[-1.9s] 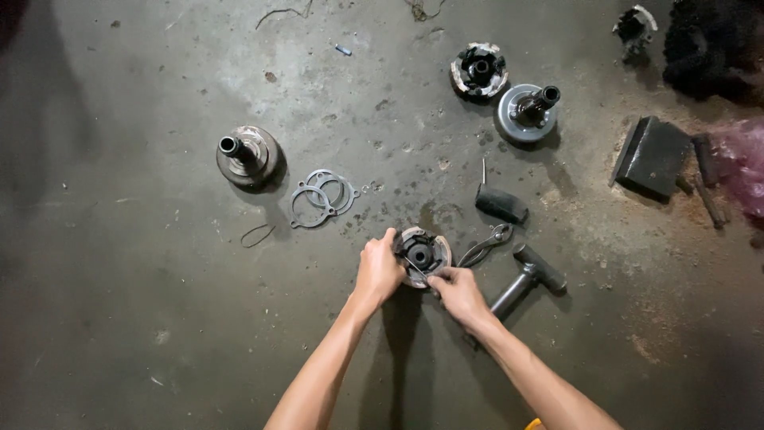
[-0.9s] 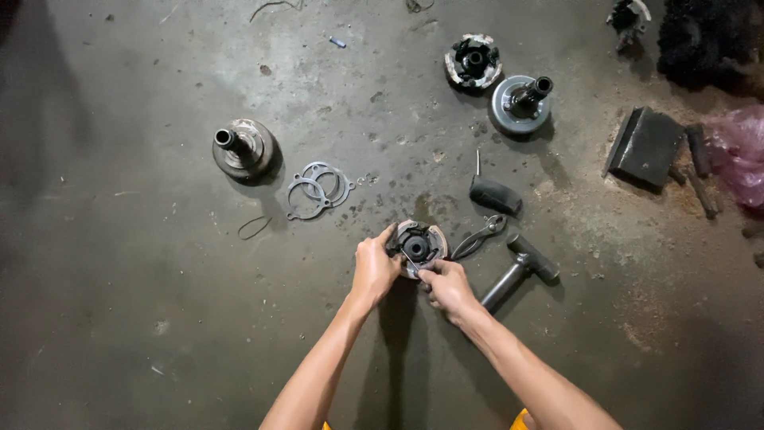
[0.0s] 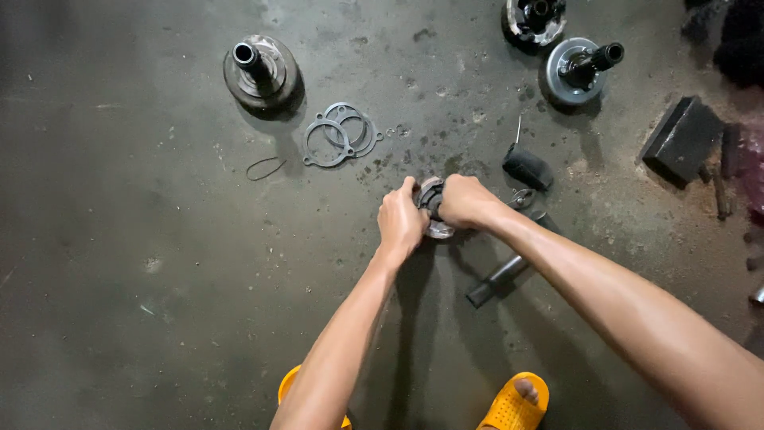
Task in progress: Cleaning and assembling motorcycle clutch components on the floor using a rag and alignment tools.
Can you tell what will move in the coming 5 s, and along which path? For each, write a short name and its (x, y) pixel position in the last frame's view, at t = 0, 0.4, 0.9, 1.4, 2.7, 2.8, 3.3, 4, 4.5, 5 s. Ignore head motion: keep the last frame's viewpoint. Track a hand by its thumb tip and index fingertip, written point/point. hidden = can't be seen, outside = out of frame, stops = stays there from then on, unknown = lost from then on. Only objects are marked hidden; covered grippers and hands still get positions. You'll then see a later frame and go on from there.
thin metal hook rod: hidden hidden (462, 195) hidden hidden (430, 228) (431, 219) (439, 219) (431, 225) (431, 225)
left hand: (422, 214)/(417, 192) (429, 209)/(417, 194) (444, 229)/(416, 184) (428, 224)/(411, 184) (417, 208)/(420, 192) (417, 208)/(421, 194) (418, 218)/(414, 196) (427, 218)/(426, 191) stops
right hand: (446, 211)/(449, 205) (449, 192)/(454, 188) (480, 204)/(478, 202) (456, 212)/(464, 216) (436, 235)/(431, 238) (436, 236)/(429, 239) (432, 231)/(436, 229) (450, 228)/(448, 232) (439, 236)/(435, 239) (438, 233)/(432, 234)

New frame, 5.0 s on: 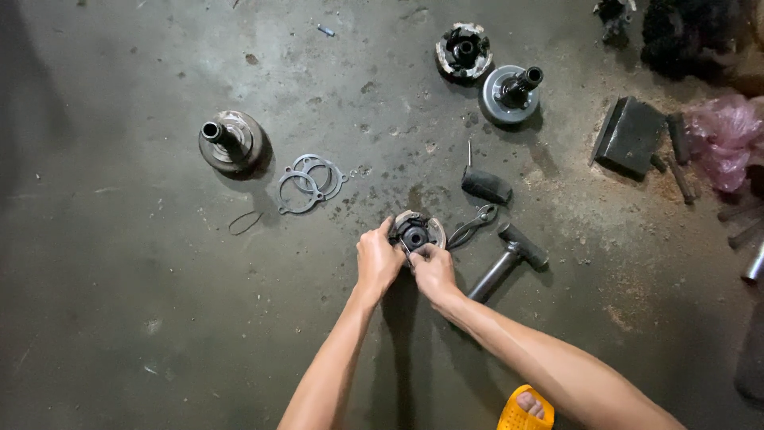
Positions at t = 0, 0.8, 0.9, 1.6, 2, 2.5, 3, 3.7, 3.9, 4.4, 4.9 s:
three-shoe centrifugal clutch assembly: (417, 238) (407, 252) (416, 254) (404, 227) (407, 228) (414, 221) (413, 226) (416, 224) (404, 228) (402, 239) (409, 248)
thin metal hook rod: (407, 251) hidden hidden (448, 221) (427, 232) (426, 247) (416, 242) hidden hidden hidden hidden
left hand: (397, 245)/(394, 220) (395, 234)/(395, 224) (398, 234)/(395, 222) (412, 262)/(380, 233) (396, 249)/(370, 218) (403, 239)/(383, 208) (396, 237)/(389, 210) (402, 229)/(392, 201) (397, 232)/(387, 205) (393, 228)/(382, 206) (393, 218)/(381, 201)
right hand: (414, 258)/(410, 259) (404, 243)/(404, 238) (398, 219)/(398, 220) (453, 231)/(454, 228) (436, 237)/(446, 238) (432, 254)/(433, 254) (429, 256)/(429, 255) (413, 246)/(416, 239) (420, 242)/(421, 238) (402, 245)/(414, 237) (383, 225)/(389, 224)

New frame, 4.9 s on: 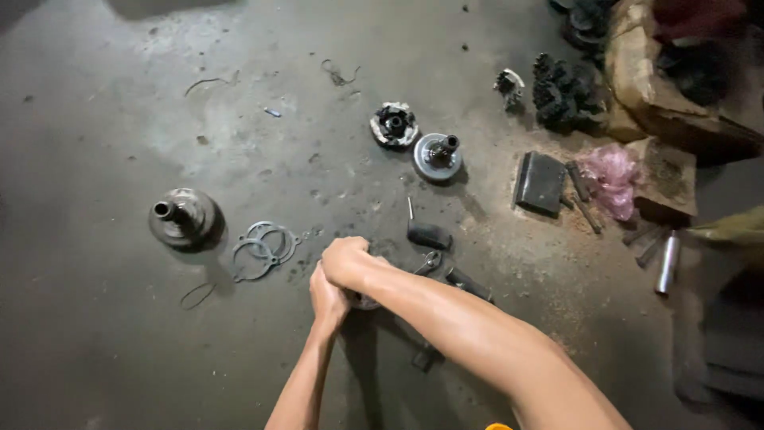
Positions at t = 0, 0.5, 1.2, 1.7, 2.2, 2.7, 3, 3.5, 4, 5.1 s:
three-shoe centrifugal clutch assembly: (363, 296) (353, 281) (360, 281) (347, 269) (346, 266) (347, 262) (348, 262) (349, 269) (339, 259) (338, 263)
thin metal hook rod: hidden hidden (407, 197) (431, 212) stops
dark metal pliers: (427, 265) (427, 265) (427, 265) (423, 283) (385, 249) (371, 259) (372, 258) (376, 249) (360, 251) (360, 254)
left hand: (343, 269)/(332, 257) (341, 281)/(336, 270) (348, 281)/(339, 267) (356, 278)/(321, 247) (363, 289)/(334, 245) (367, 287)/(337, 244) (366, 287)/(338, 243) (339, 281)/(344, 245) (359, 280)/(321, 241) (340, 270)/(326, 241)
right hand: (334, 277)/(341, 276) (360, 266)/(362, 266) (419, 204)/(418, 199) (438, 275)/(435, 266) (391, 241)/(383, 240) (378, 252)/(372, 253) (376, 250)/(372, 253) (377, 243)/(371, 243) (356, 244)/(351, 241) (366, 246)/(369, 248)

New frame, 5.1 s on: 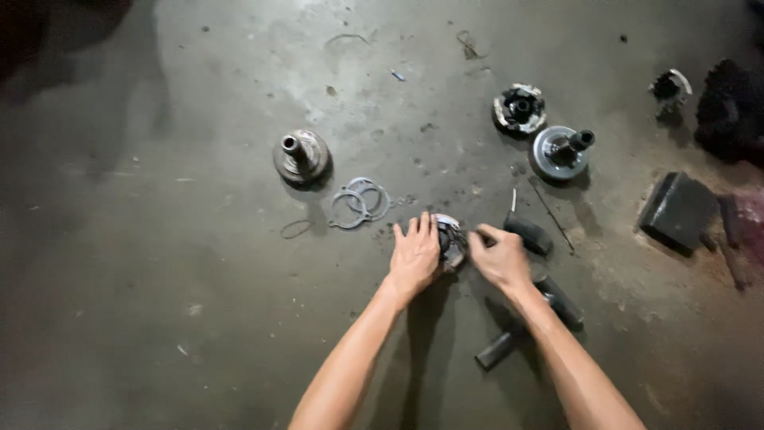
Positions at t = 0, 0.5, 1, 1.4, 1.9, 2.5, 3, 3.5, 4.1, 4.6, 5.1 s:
dark metal pliers: (472, 240) (494, 260) (488, 264) (484, 264) (484, 265) (484, 264) hidden hidden hidden hidden (490, 254)
flat three-eared metal ring: (368, 199) (368, 199) (368, 199) (368, 199) (375, 213) (385, 231) (442, 247) (434, 242) stops
left hand: (437, 250)/(431, 218) (340, 211)/(331, 202) (350, 199)/(356, 178) (347, 206)/(342, 194) (369, 194)/(367, 190) (372, 227)/(372, 226) (425, 254)/(419, 253) (419, 253)/(413, 259) (420, 257)/(413, 264) (424, 248)/(406, 247) (424, 240)/(406, 250)
right hand: (477, 234)/(477, 237) (490, 277)/(504, 269) (490, 282)/(502, 273) (490, 284)/(498, 275) (489, 285)/(497, 276) (485, 281)/(496, 275) (471, 248)/(467, 248) (456, 237)/(460, 240) (471, 236)/(476, 239) (454, 252)/(463, 246) (477, 276)/(488, 273)

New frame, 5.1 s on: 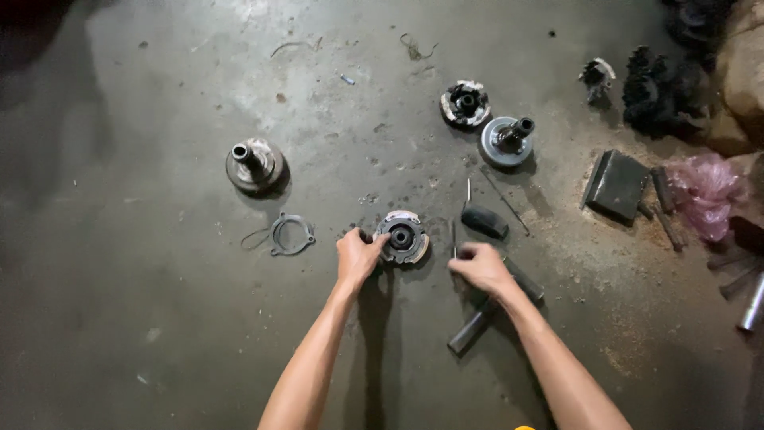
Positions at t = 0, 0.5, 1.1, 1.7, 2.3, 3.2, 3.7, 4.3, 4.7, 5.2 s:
dark metal pliers: (455, 242) (428, 246) (421, 225) (457, 259) (449, 251) hidden hidden hidden hidden hidden
silver three-eared metal ring: (290, 234) (290, 234) (290, 234) (290, 234) (294, 233) (337, 249) (337, 249) (338, 251) (338, 252) (327, 256)
thin metal ring washer: (290, 235) (290, 235) (290, 235) (290, 235) (294, 233) (368, 221) (404, 235) stops
left hand: (389, 236)/(373, 248) (391, 235)/(374, 243) (394, 235)/(377, 244) (341, 228)/(337, 227) (299, 246)/(285, 244) (350, 220)/(347, 216) (386, 230)/(373, 224) (342, 224)/(335, 219) (326, 249)/(311, 247) (333, 277)/(329, 274)
right hand: (444, 266)/(455, 262) (417, 240)/(415, 241) (415, 218)/(411, 217) (456, 264)/(467, 258) (452, 262)/(459, 259) (458, 249)/(454, 257) stops

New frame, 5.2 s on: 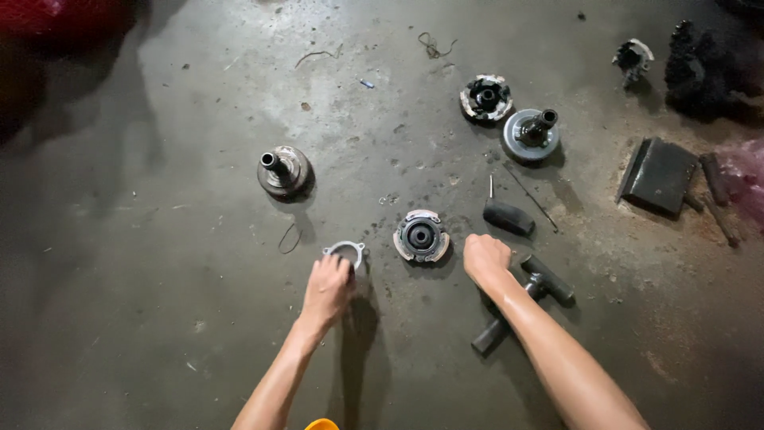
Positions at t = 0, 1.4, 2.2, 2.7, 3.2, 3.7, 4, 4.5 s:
dark metal pliers: hidden hidden hidden (478, 267) (492, 266) (481, 269) (476, 265) (519, 226)
silver three-eared metal ring: (344, 257) (418, 236) stops
left hand: (350, 277)/(346, 274) (406, 245)/(401, 246) (399, 247)/(386, 245) (373, 199)/(376, 193) (380, 203)/(376, 198) (377, 236)/(375, 230) stops
right hand: (477, 251)/(475, 261) (474, 250)/(472, 259) (471, 252)/(469, 262) (482, 282)/(494, 266) (490, 267)/(494, 255) (476, 287)/(494, 267) (484, 295)/(489, 260) (497, 229)/(499, 231)

